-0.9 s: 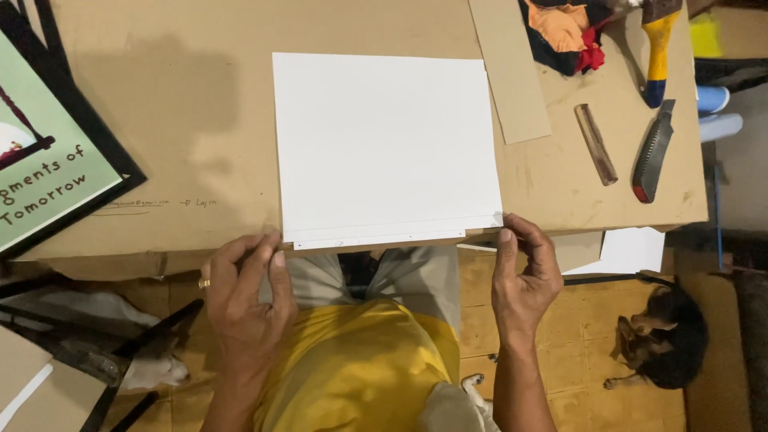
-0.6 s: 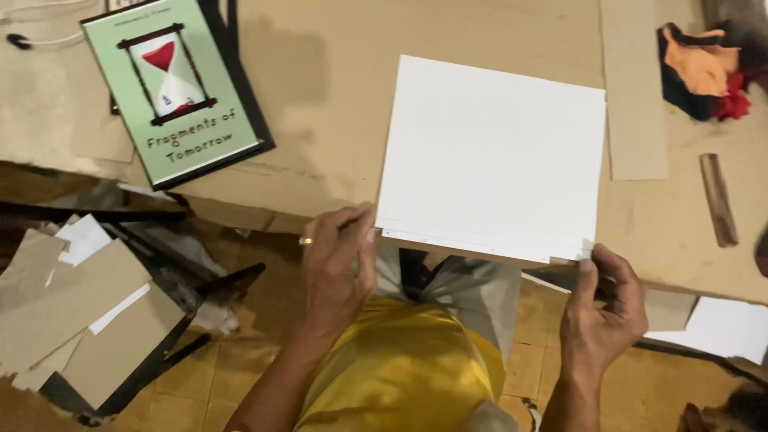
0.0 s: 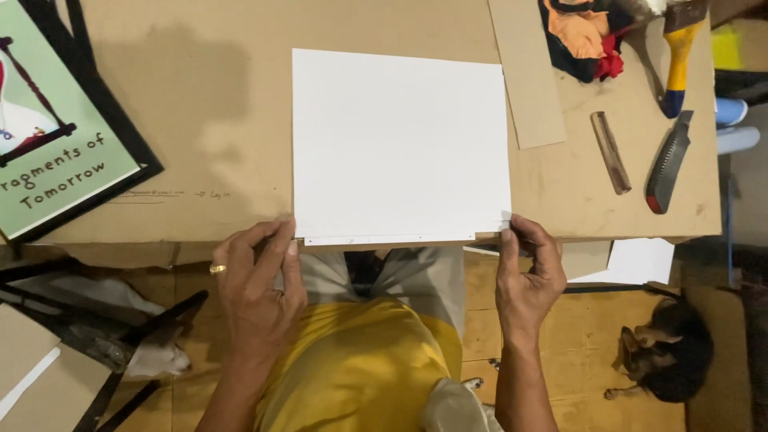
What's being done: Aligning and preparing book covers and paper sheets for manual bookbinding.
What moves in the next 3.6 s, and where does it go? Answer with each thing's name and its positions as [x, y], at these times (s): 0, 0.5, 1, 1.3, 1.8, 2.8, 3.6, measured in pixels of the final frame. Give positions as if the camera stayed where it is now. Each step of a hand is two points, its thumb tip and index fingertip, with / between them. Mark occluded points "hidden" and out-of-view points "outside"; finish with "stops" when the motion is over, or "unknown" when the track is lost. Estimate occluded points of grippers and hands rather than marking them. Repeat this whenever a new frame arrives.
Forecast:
right hand: [510, 232]/[518, 221] [511, 229]/[516, 215] [509, 229]/[515, 217] [508, 228]/[516, 217] [534, 212]/[537, 202] [509, 232]/[519, 218] [511, 230]/[516, 220]

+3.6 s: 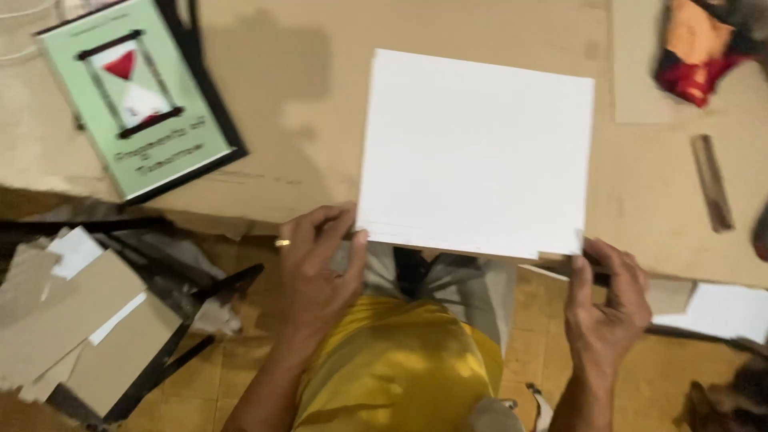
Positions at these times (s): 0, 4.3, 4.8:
white paper sheet: [475, 156] [490, 145] [490, 145]
left hand: [364, 233]/[355, 207] outside outside

